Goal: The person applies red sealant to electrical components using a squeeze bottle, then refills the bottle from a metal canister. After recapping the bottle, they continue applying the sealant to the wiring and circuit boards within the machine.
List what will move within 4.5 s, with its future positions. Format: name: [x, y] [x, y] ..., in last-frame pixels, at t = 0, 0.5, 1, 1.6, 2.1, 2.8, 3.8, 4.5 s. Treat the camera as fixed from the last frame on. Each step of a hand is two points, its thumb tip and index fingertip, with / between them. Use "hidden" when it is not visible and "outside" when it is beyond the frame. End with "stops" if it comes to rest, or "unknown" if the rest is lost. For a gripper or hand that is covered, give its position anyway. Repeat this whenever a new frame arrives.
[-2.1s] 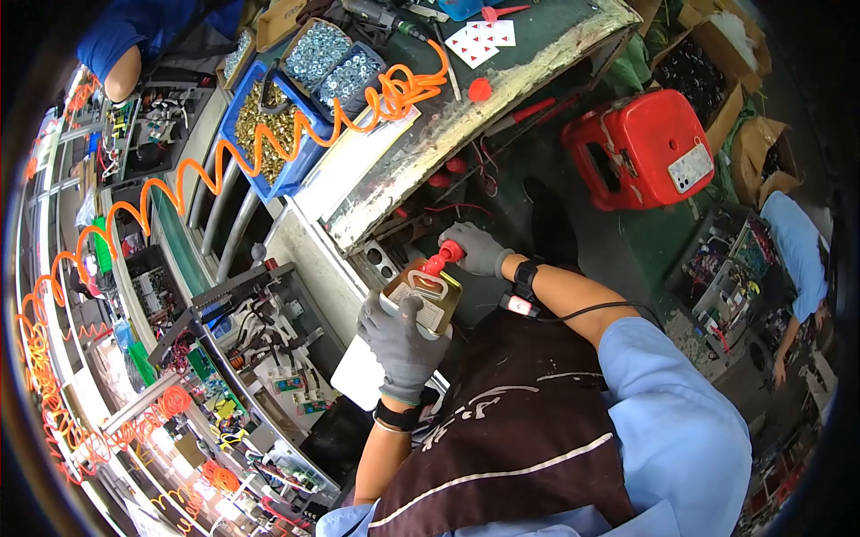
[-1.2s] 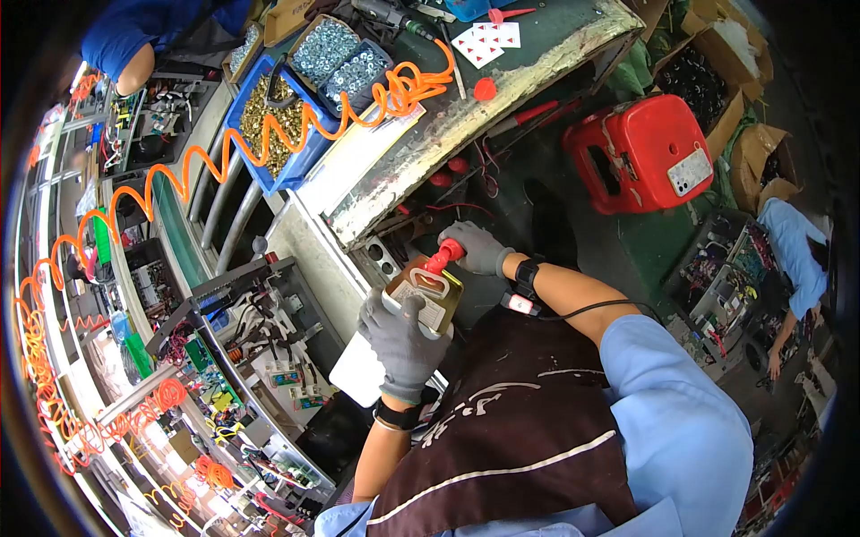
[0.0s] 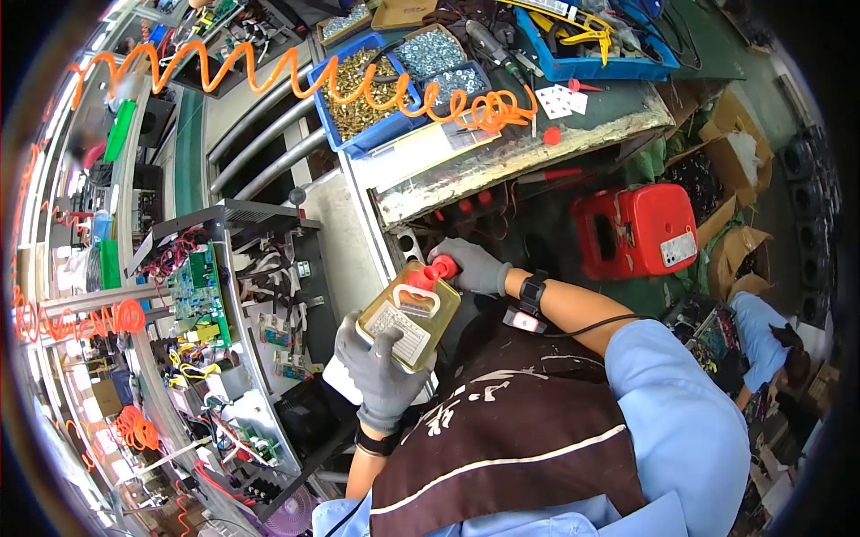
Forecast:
metal canister with red spout: [396, 329] [394, 330] [392, 333] [381, 337] [336, 369] [358, 395] stops
red squeeze bottle: [445, 266] [440, 263] [436, 258] [414, 269] [379, 246] [602, 111] stops
red squeeze bottle: hidden hidden hidden hidden hidden hidden [483, 207] [488, 277]
red nozzle cap: hidden hidden hidden hidden hidden hidden [490, 194] [477, 238]
left hand: [424, 351]/[396, 331] [425, 352]/[394, 332] [424, 351]/[392, 332] [412, 347]/[374, 337] [357, 405]/[320, 413] [375, 433]/[332, 445] [492, 319]/[481, 317] [510, 285]/[500, 272]
right hand: [443, 279]/[433, 259] [447, 270]/[429, 255] [452, 259]/[424, 251] [427, 271]/[406, 256] [389, 267]/[370, 232] [588, 116]/[602, 106] [483, 208]/[489, 199] [471, 277]/[480, 259]

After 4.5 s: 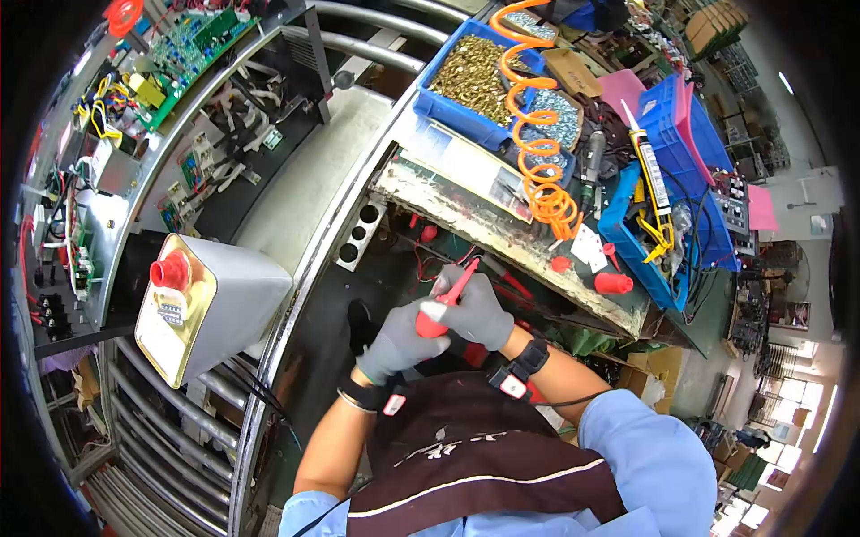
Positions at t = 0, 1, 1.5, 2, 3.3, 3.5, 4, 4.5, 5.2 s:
metal canister with red spout: [208, 306] [208, 306] [208, 306] [208, 306] [208, 306] [208, 306] [208, 306] [206, 285] [297, 302]
red squeeze bottle: [431, 321] [439, 197] [446, 189] stops
red squeeze bottle: hidden hidden hidden [428, 248] [492, 217] [491, 218] [492, 218] [501, 228] [387, 277]
red nozzle cap: [460, 283] [522, 241] [539, 243] stops
red nozzle cap: hidden hidden hidden [443, 245] [549, 251] [537, 247] [551, 248] stops
left hand: [442, 344]/[440, 324] [452, 210]/[440, 183] [399, 237]/[385, 214] [406, 312]/[399, 300] [504, 231]/[493, 202] [492, 238]/[480, 203] [219, 399]/[146, 380] [213, 347]/[153, 301] [291, 344]/[293, 294]
right hand: [423, 309]/[440, 300] [532, 226]/[521, 237] [441, 262]/[448, 258] [431, 252]/[441, 247] [524, 252]/[537, 247] [526, 256]/[540, 249] [482, 229]/[512, 221] [475, 224]/[497, 219] [388, 287]/[388, 258]

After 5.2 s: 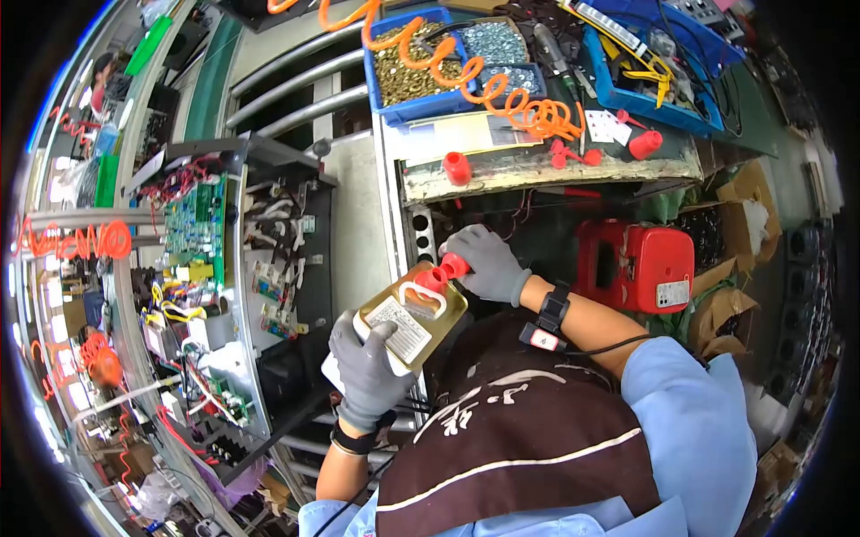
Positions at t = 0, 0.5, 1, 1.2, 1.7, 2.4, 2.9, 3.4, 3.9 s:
metal canister with red spout: [400, 326] [428, 314] [431, 308] [433, 307] [434, 303] stops
red squeeze bottle: [456, 266] [480, 256] stops
left hand: [411, 358]/[389, 325] [452, 331]/[450, 288] [468, 317]/[470, 272] stops
right hand: [460, 272]/[446, 252] [487, 263]/[477, 244] [490, 261]/[479, 243] [491, 260]/[480, 243] [485, 263]/[476, 244] stops

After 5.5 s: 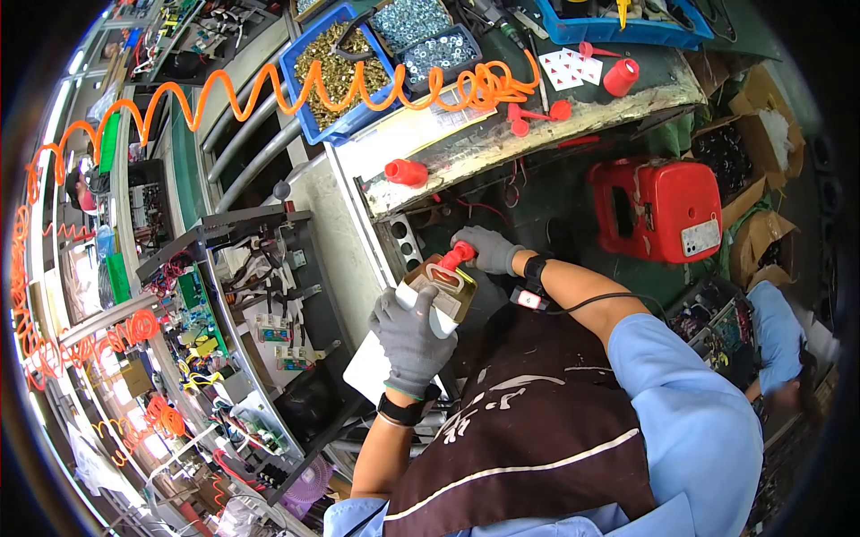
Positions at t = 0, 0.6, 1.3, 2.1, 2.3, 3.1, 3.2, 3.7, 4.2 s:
metal canister with red spout: hidden [408, 327] [395, 348] [393, 358] [391, 359] [356, 356] [351, 355] [346, 356] [364, 345]
red squeeze bottle: [406, 172] [406, 172] [406, 172] [406, 172] [406, 172] [406, 172] [406, 172] [406, 172] [410, 199]
red squeeze bottle: [464, 251] [458, 253] [446, 264] [436, 271] [434, 268] [515, 153] [570, 113] [592, 96] [592, 96]
right hand: [467, 264]/[455, 246] [461, 267]/[449, 248] [449, 278]/[434, 259] [445, 276]/[424, 266] [447, 268]/[423, 263] [503, 172]/[514, 143] [551, 123]/[570, 102] [524, 155]/[543, 133] [410, 209]/[402, 184]

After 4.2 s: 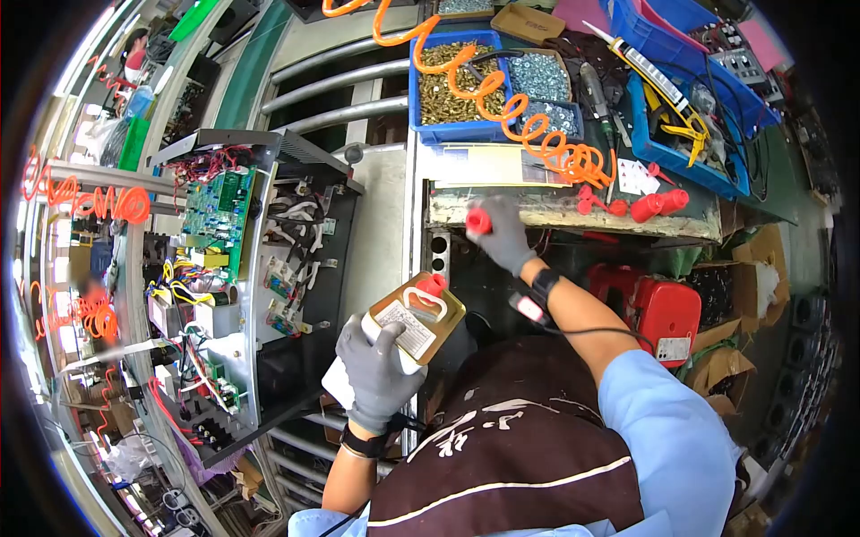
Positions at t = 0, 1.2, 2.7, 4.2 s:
metal canister with red spout: [404, 330] [448, 327] [452, 326] hidden
red squeeze bottle: [478, 222] [490, 283] stops
left hand: [416, 361]/[396, 325] [471, 340]/[478, 301] [471, 341]/[479, 299] unknown
right hand: [476, 230]/[480, 206] [493, 291]/[488, 273] stops

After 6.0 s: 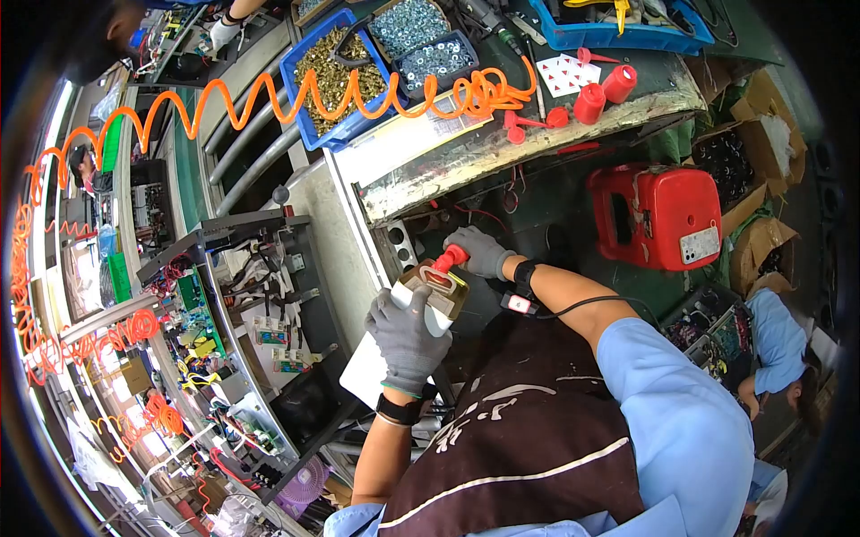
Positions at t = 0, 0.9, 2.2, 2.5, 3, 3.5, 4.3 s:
left hand: [439, 330]/[426, 288] [439, 328]/[424, 287] [439, 329]/[422, 288] [435, 331]/[423, 289] [437, 330]/[421, 289] [437, 332]/[417, 293] [428, 344]/[406, 304]

